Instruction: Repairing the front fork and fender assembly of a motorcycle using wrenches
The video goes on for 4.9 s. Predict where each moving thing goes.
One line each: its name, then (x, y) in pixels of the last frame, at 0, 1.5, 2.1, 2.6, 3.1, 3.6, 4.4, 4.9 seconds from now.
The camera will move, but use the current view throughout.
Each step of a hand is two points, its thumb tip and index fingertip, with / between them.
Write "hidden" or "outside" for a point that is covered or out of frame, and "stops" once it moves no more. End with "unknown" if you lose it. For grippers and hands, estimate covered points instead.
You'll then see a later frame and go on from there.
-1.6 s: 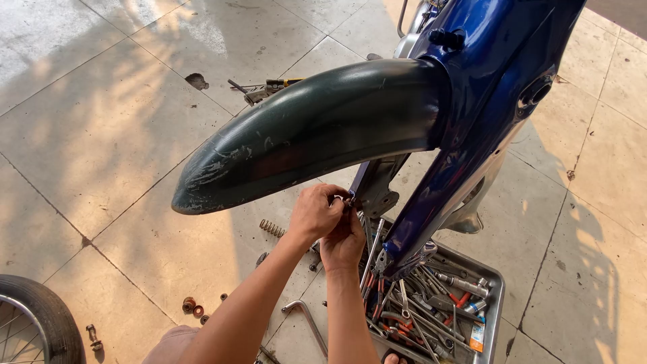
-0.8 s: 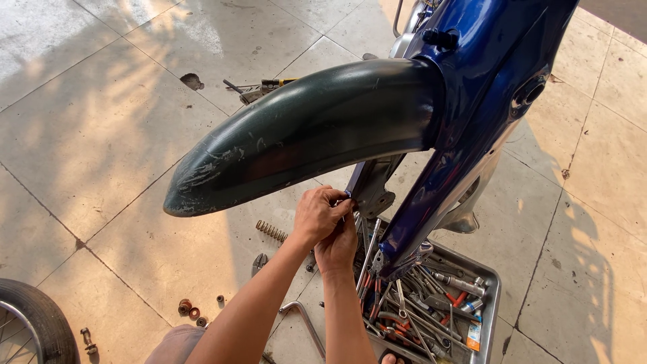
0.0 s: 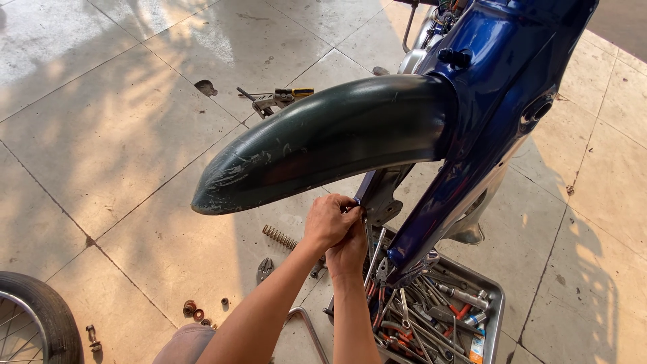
silver locking pliers: (264, 272) (264, 272) (264, 272) (264, 272) (265, 301) (307, 304) (355, 275) (352, 256)
left hand: (359, 211)/(357, 210) (356, 217)/(355, 207) (360, 217)/(357, 209) (309, 225)/(306, 227) (242, 319)/(246, 313) (310, 239)/(315, 263) (350, 266)/(336, 241) (355, 253)/(336, 233)
right hand: (359, 214)/(354, 212) (409, 281)/(410, 276) (422, 333)/(422, 328) (275, 347)/(276, 326) (269, 327)/(283, 295) (297, 295)/(287, 290) (320, 278)/(302, 260) (324, 265)/(310, 246)

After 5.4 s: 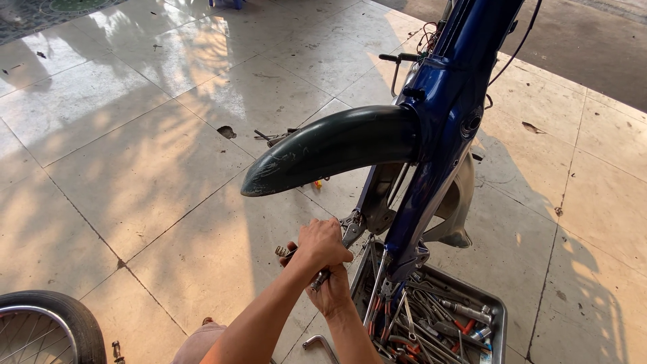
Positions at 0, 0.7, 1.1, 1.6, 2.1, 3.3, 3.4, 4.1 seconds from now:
silver locking pliers: (344, 241) (342, 232) (344, 228) (351, 230) (346, 229) (341, 223) (340, 223) (330, 223)
left hand: (345, 258)/(333, 245) (340, 256)/(323, 246) (337, 248)/(325, 240) (324, 250)/(317, 246) (323, 245)/(320, 235) (315, 247)/(318, 230) (314, 247)/(317, 229) (314, 229)/(314, 232)
right hand: (323, 245)/(310, 232) (314, 237)/(300, 231) (295, 238)/(279, 237) (302, 263)/(290, 264) (440, 320)/(441, 310) (371, 328)/(366, 328) (374, 329)/(373, 329) (358, 334)/(360, 338)

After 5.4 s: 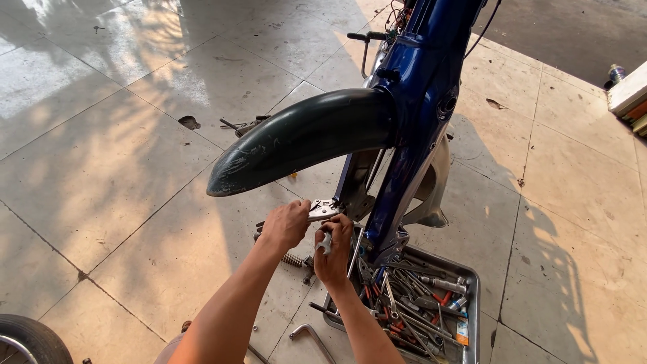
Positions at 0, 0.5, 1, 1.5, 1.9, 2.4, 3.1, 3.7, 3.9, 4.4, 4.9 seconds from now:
silver locking pliers: (313, 212) (311, 211) (310, 214) (312, 214) (314, 216) (308, 211) (306, 215) (299, 210) (300, 210) (309, 220) (299, 213)
silver open-end wrench: (327, 240) (332, 244) (341, 250) (329, 252) (311, 245) (340, 250) (306, 231) (338, 244) (332, 250) (310, 235) (337, 251)
left hand: (302, 223)/(303, 213) (297, 218)/(306, 206) (296, 221)/(306, 208) (299, 223)/(307, 209) (295, 235)/(303, 210) (280, 221)/(289, 216) (277, 229)/(281, 219) (268, 218)/(280, 211) (268, 216)/(280, 212) (281, 239)/(283, 230) (270, 219)/(283, 212)
right hand: (320, 231)/(320, 230) (324, 232)/(323, 232) (335, 237)/(334, 230) (337, 237)/(346, 231) (322, 231)/(326, 224) (346, 238)/(342, 241) (303, 232)/(332, 215) (341, 240)/(337, 231) (337, 243)/(332, 234) (301, 229)/(327, 213) (340, 242)/(336, 246)

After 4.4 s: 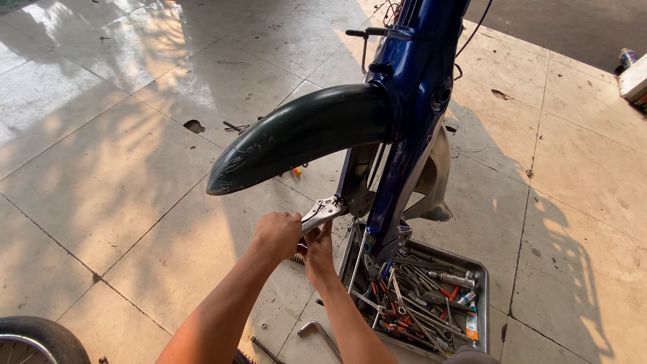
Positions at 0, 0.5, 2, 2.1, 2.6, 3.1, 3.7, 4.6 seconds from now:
silver locking pliers: (314, 217) (305, 211) (304, 209) (301, 207) (326, 225) (298, 206) (316, 223) (315, 222)
silver open-end wrench: (315, 233) (342, 248) (331, 244) (341, 247) (339, 245) (338, 244) (314, 250) (316, 248)
left hand: (287, 236)/(289, 228) (276, 217)/(289, 210) (274, 220)/(277, 220) (267, 215)/(279, 209) (312, 263)/(306, 257) (268, 216)/(276, 215) (290, 244)/(289, 246) (286, 244)/(287, 243)
right hand: (307, 226)/(332, 210) (345, 239)/(341, 243) (332, 237)/(330, 224) (343, 239)/(342, 246) (319, 234)/(328, 216) (340, 239)/(340, 250) (319, 236)/(329, 215) (324, 228)/(327, 216)

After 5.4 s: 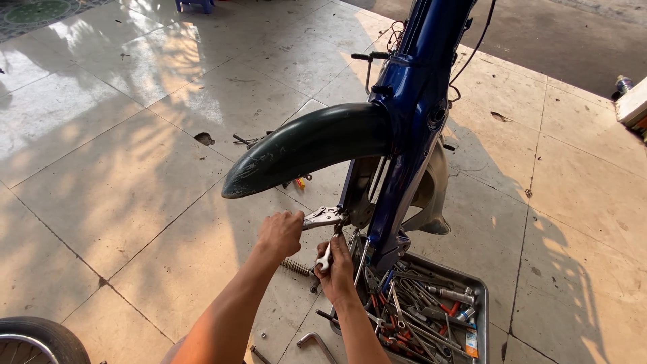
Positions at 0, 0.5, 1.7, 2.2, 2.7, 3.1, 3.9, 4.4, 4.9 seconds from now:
silver locking pliers: (312, 220) (321, 224) (316, 219) (314, 218) (327, 227) (304, 218) (304, 217) (314, 228) (307, 222)
silver open-end wrench: (329, 250) (332, 252) (352, 241) (356, 250) (338, 249) (349, 246) stops
left hand: (288, 236)/(293, 228) (303, 237)/(300, 230) (298, 224)/(303, 218) (297, 226)/(297, 217) (312, 239)/(308, 245) (285, 218)/(288, 216) (281, 223)/(286, 212) (294, 244)/(289, 250) (286, 230)/(284, 223)
right hand: (335, 238)/(331, 241) (334, 238)/(328, 233) (359, 247)/(350, 244) (359, 261)/(356, 260) (336, 253)/(333, 252) (361, 258)/(355, 263) (362, 253)/(349, 245) (354, 257)/(350, 263) (358, 261)/(349, 254)

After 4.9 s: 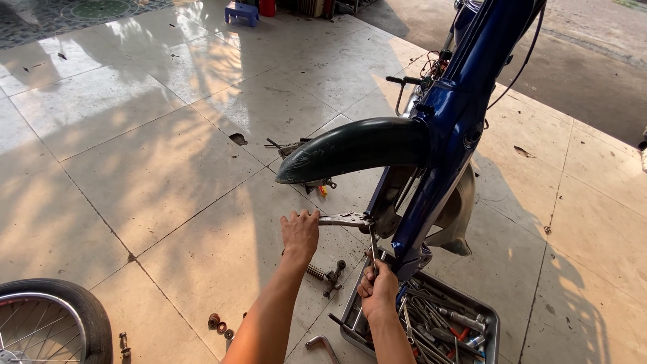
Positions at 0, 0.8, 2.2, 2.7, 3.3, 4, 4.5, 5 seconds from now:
silver open-end wrench: (374, 248) (340, 216) (282, 238) (288, 241) (348, 254) (344, 237) (334, 231) (362, 245)
left hand: (313, 224)/(311, 218) (347, 223)/(338, 227) (308, 220)/(315, 222) (303, 229)/(317, 213) (302, 219)/(311, 215) (298, 227)/(316, 217) stops
right hand: (379, 260)/(370, 253) (327, 260)/(322, 254) (371, 218)/(363, 222) (323, 219)/(316, 231) (345, 273)/(339, 263) (314, 259)/(319, 248) (302, 245)/(311, 239) (354, 250)/(353, 251)

